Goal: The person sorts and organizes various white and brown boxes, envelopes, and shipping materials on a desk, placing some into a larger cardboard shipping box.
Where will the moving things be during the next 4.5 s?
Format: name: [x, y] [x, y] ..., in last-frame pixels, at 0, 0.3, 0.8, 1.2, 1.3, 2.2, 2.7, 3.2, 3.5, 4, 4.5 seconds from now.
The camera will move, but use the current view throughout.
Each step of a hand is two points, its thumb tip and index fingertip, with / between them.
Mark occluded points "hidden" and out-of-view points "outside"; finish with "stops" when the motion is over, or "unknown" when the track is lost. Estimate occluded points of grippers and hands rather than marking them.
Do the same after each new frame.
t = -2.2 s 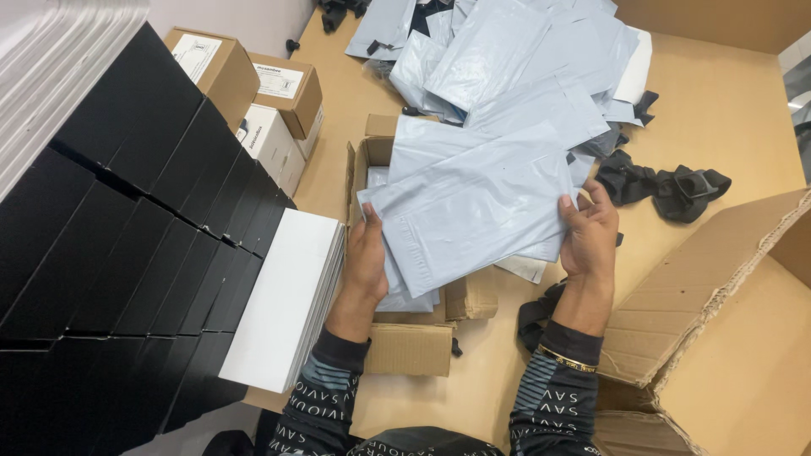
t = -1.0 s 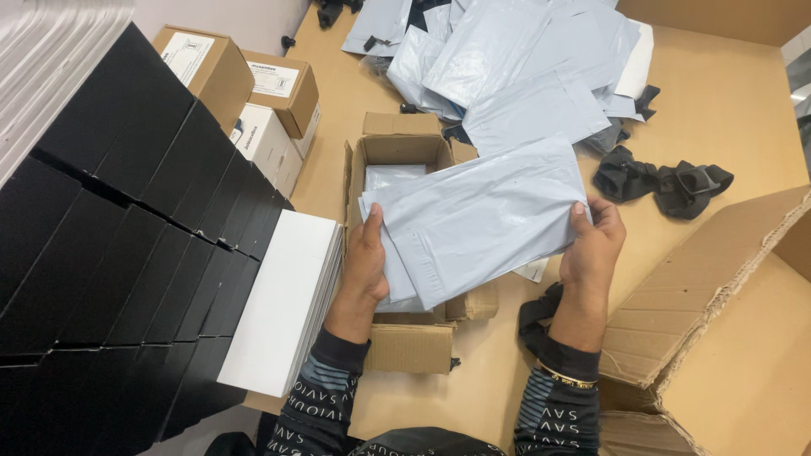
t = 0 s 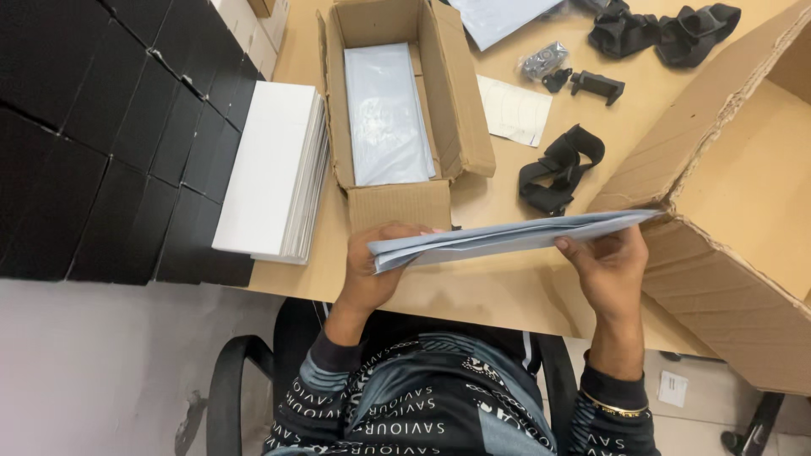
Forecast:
stack of light grey poly mailers: [507, 239] [500, 256] [489, 250] [488, 267] [488, 268] [401, 78] [397, 102] [390, 92] [384, 82] [384, 90] [393, 99]
left hand: [424, 248]/[422, 238] [419, 260]/[412, 251] [392, 253]/[390, 234] [399, 270]/[409, 273] [402, 266]/[408, 268] [382, 154]/[376, 149] [388, 127]/[367, 129] [391, 131]/[368, 125] [385, 129]/[369, 126] [404, 157]/[396, 160] [403, 163]/[400, 152]
right hand: [562, 240]/[588, 219] [544, 253]/[570, 229] [576, 243]/[583, 226] [582, 250]/[576, 237] [589, 247]/[581, 231] outside [413, 112]/[420, 95] [410, 113]/[416, 85] [408, 106]/[419, 74] [403, 123]/[412, 112] [407, 139]/[383, 77]

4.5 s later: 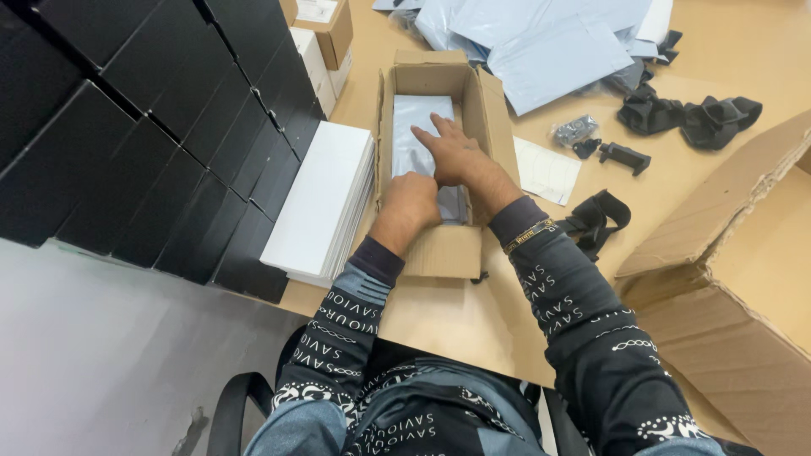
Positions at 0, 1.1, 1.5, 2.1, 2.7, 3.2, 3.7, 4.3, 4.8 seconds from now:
stack of light grey poly mailers: [539, 44] [539, 44] outside outside outside outside outside outside [632, 83]
left hand: [429, 213]/[427, 202] [492, 27]/[485, 33] [472, 23]/[439, 46] [475, 23]/[452, 21] [520, 29]/[500, 40] [506, 34]/[497, 38] [488, 40]/[478, 36] [495, 16]/[492, 6] [534, 139]/[529, 113]
right hand: [434, 191]/[416, 135] [530, 91]/[544, 102] [533, 102]/[548, 102] [552, 83]/[561, 74] [573, 37]/[586, 35] [548, 23]/[572, 19] [560, 18]/[565, 37] outside [665, 26]/outside

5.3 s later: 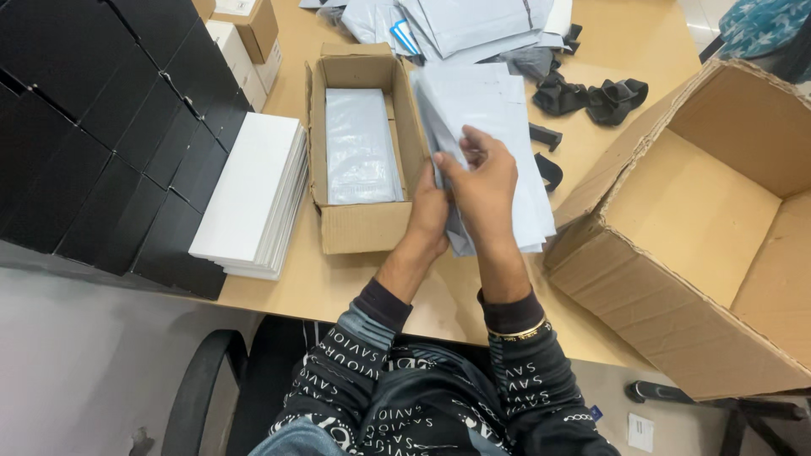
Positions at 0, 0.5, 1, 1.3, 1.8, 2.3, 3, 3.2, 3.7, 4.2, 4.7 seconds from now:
stack of light grey poly mailers: [484, 152] [468, 181] [469, 191] [471, 193] [485, 207] [482, 213] [510, 234] [514, 239] [517, 260] [512, 266] [525, 254]
left hand: [453, 196]/[449, 152] [454, 221]/[445, 194] [452, 234]/[441, 196] [453, 239]/[452, 203] [446, 245]/[459, 221] [463, 251]/[460, 227] [467, 264]/[467, 240] [469, 264]/[466, 237] [466, 269]/[465, 244] [468, 275]/[467, 252] [467, 264]/[468, 238]
right hand: [442, 157]/[473, 127] [445, 210]/[461, 206] [451, 276]/[475, 241] [473, 269]/[475, 255] [467, 281]/[471, 260] [524, 267]/[566, 242] [515, 274]/[532, 251] [509, 284]/[531, 261] [509, 288]/[531, 264] [498, 298]/[525, 267] [511, 283]/[531, 258]

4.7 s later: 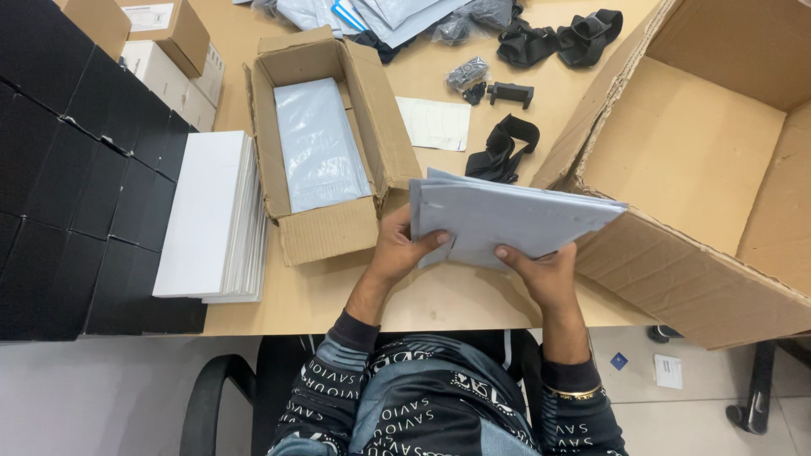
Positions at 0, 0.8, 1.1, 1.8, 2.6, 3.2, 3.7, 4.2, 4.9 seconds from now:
stack of light grey poly mailers: [504, 218] [487, 210] [489, 204] [500, 217] [459, 255] [453, 265] [456, 257] [480, 265] [470, 265]
left hand: [446, 240]/[443, 212] [437, 227]/[435, 211] [438, 229]/[436, 209] [453, 227]/[451, 199] [442, 254]/[455, 246] [452, 265]/[449, 259] [367, 280]/[350, 267] [400, 277]/[399, 259] [379, 275]/[388, 266]
right hand: [495, 250]/[511, 220] [489, 244]/[501, 220] [497, 237]/[505, 220] [511, 246]/[529, 223] [585, 256]/[625, 234] [508, 275]/[519, 246] [520, 258]/[532, 249] [539, 262]/[555, 249] [559, 264]/[555, 262]

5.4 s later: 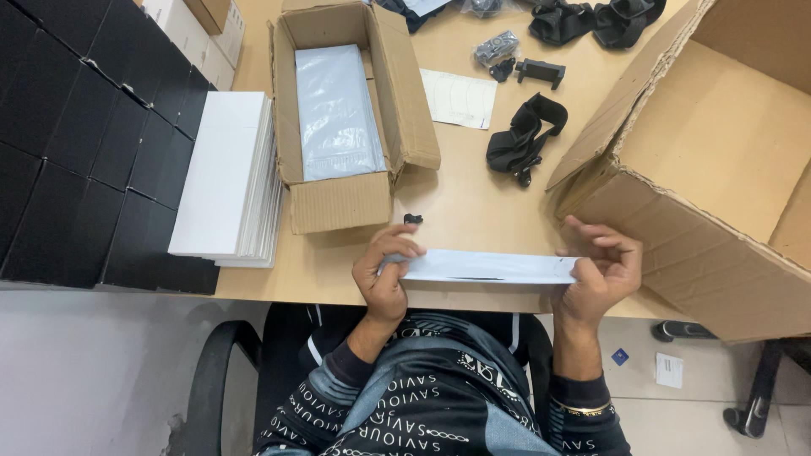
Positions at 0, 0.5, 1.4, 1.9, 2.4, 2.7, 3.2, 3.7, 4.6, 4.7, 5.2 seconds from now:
stack of light grey poly mailers: [490, 267] [481, 258] [390, 142] [345, 85] [339, 76] [336, 70] [350, 98] [348, 89] [359, 81] stops
left hand: [399, 263]/[410, 254] [420, 269]/[414, 257] [388, 37]/[384, 14] [338, 25]/[342, 19] [362, 109]/[355, 102] [364, 41]/[366, 35] [367, 28]/[368, 34] [372, 21]/[369, 24] outside outside outside
right hand: [585, 261]/[601, 242] [586, 234]/[592, 227] [444, 191]/[436, 172] [370, 101]/[375, 107] [373, 108]/[383, 110] [357, 101]/[368, 100] [368, 116]/[380, 107] [363, 118]/[389, 101] outside outside outside

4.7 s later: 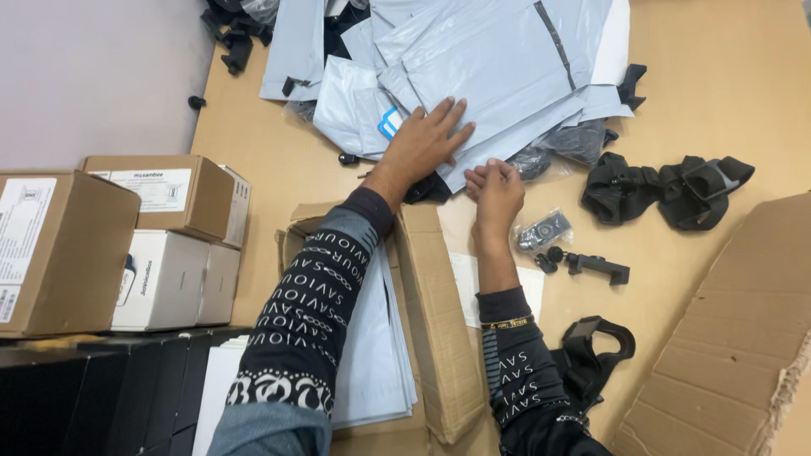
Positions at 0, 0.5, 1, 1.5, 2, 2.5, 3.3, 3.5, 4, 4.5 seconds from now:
bunch of grey mailers with black strips: [494, 66] [491, 83] [510, 142] [549, 343] outside outside outside outside outside outside
left hand: [453, 162]/[472, 125] [458, 134]/[461, 119] [420, 146]/[416, 139] [475, 400]/[449, 365] outside outside outside outside outside outside
right hand: [493, 160]/[490, 161] [528, 151]/[499, 146] [519, 193]/[526, 180] [619, 361]/[586, 309] outside outside outside outside outside outside

